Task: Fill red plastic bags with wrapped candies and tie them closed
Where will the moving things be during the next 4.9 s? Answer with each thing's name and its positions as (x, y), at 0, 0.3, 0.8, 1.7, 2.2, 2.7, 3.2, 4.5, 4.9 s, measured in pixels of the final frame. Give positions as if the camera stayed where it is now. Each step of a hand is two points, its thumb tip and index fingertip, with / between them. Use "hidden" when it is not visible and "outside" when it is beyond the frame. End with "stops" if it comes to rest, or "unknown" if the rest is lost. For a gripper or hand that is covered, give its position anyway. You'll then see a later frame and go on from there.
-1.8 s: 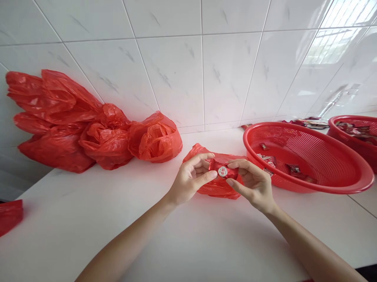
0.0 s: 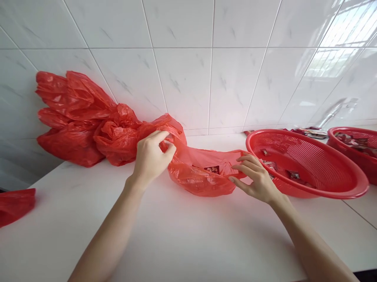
red plastic bag: (205, 172) (203, 171) (201, 176) (200, 181) (199, 180) (200, 179) (195, 175) (218, 162) (218, 152)
left hand: (169, 144)/(171, 147) (174, 144)/(173, 150) (188, 148)/(180, 161) (218, 170)/(216, 162) (214, 165)/(213, 154) (213, 162)/(211, 152) (195, 151)/(192, 136) (192, 129)/(188, 123) (173, 118)/(168, 114)
right hand: (231, 176)/(230, 173) (238, 165)/(239, 153) (231, 169)/(232, 165) (225, 177)/(223, 173) (223, 181)/(222, 172) (220, 185)/(220, 168) (214, 184)/(218, 187) (256, 118)/(256, 126) (272, 113)/(271, 122)

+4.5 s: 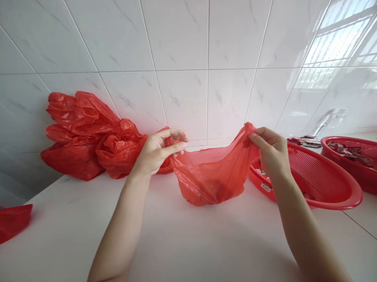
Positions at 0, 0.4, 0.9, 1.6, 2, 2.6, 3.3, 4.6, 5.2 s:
red plastic bag: (213, 176) (214, 167) (215, 179) stops
left hand: (189, 144)/(187, 139) (172, 135)/(168, 131) (183, 145)/(178, 132) (194, 146)/(188, 127) (212, 153)/(209, 142) (227, 151)/(225, 156) (221, 145)/(212, 159) (195, 149)/(184, 125) (199, 146)/(184, 131)
right hand: (249, 132)/(249, 140) (263, 128)/(262, 136) (252, 135)/(251, 142) (252, 137)/(250, 143) (238, 145)/(236, 153) (234, 149)/(233, 162) (230, 148)/(233, 156) (256, 135)/(253, 140) (242, 148)/(239, 144)

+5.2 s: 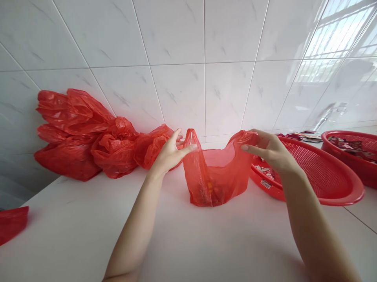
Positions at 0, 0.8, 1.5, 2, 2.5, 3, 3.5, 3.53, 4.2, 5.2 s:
red plastic bag: (217, 177) (217, 173) (212, 176) (214, 175) (213, 175) (212, 176) (208, 183) (208, 183) (203, 179) (210, 181)
left hand: (197, 144)/(181, 129) (197, 142)/(192, 148) (212, 147)/(204, 153) (211, 157)/(213, 147) (212, 148)/(210, 144) (207, 139)/(207, 147) (217, 148)/(216, 151) (220, 150)/(219, 151) (194, 130)/(199, 134) (197, 151)/(196, 156)
right hand: (241, 145)/(238, 141) (246, 132)/(245, 133) (213, 162)/(211, 147) (215, 152)/(216, 156) (216, 150)/(215, 157) (222, 144)/(217, 146) (221, 147)/(218, 133) (220, 148)/(217, 132) (216, 148)/(212, 160) (224, 143)/(224, 153)

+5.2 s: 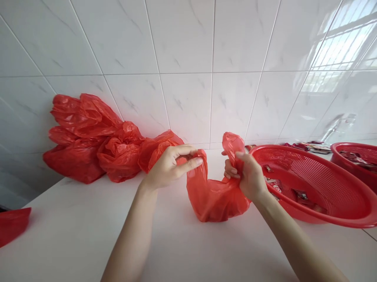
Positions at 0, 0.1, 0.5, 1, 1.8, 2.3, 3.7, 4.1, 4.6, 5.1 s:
red plastic bag: (217, 193) (217, 196) (215, 199) (213, 202) (216, 199) (217, 198) (211, 189) (219, 193) (214, 195) (214, 191)
left hand: (204, 161)/(203, 166) (208, 166)/(209, 170) (216, 161)/(214, 168) (216, 171)/(197, 181) (217, 157)/(217, 170) (219, 159)/(217, 169) (211, 161)/(214, 155) (227, 166)/(226, 168) (211, 145)/(209, 153) (217, 152)/(218, 155)
right hand: (232, 154)/(231, 164) (222, 159)/(228, 168) (213, 185)/(225, 186) (222, 176)/(214, 176) (222, 171)/(221, 162) (224, 169)/(209, 168) (224, 166)/(223, 170) (217, 173)/(217, 158) (205, 185)/(207, 190) (208, 180)/(211, 173)

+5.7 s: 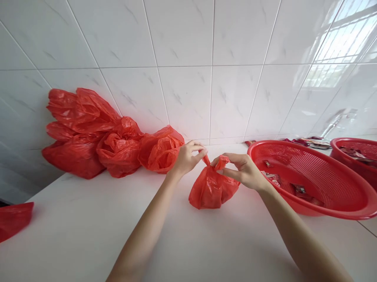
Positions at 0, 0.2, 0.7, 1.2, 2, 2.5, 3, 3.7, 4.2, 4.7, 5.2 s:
red plastic bag: (213, 186) (212, 186) (211, 186) (214, 184) (217, 206) (216, 194) (208, 195) (206, 191) (212, 190) (209, 191) (210, 192)
left hand: (208, 149)/(207, 156) (209, 154)/(202, 162) (206, 154)/(198, 164) (208, 143)/(213, 143) (211, 141)/(208, 137) (207, 138)/(203, 134) (200, 135)/(197, 131) (202, 141)/(198, 133) (219, 158)/(216, 144) (218, 147)/(219, 167) (215, 143)/(215, 168)
right hand: (217, 169)/(218, 172) (219, 176)/(217, 178) (220, 182)/(218, 185) (215, 162)/(217, 166) (208, 180)/(209, 182) (209, 183)/(206, 179) (208, 185)/(203, 178) (209, 177)/(207, 179) (212, 172)/(213, 176) (212, 182)/(209, 177) (212, 178)/(212, 182)

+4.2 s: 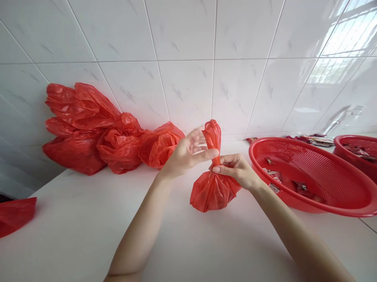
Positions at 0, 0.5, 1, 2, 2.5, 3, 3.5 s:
left hand: (220, 154)/(217, 140) (219, 143)/(220, 164) (216, 139)/(216, 165) unknown
right hand: (212, 169)/(214, 173) (213, 179)/(209, 174) (213, 175)/(213, 179) (205, 177)/(205, 181) (207, 175)/(206, 181) (207, 176)/(210, 182) (208, 175)/(213, 183)

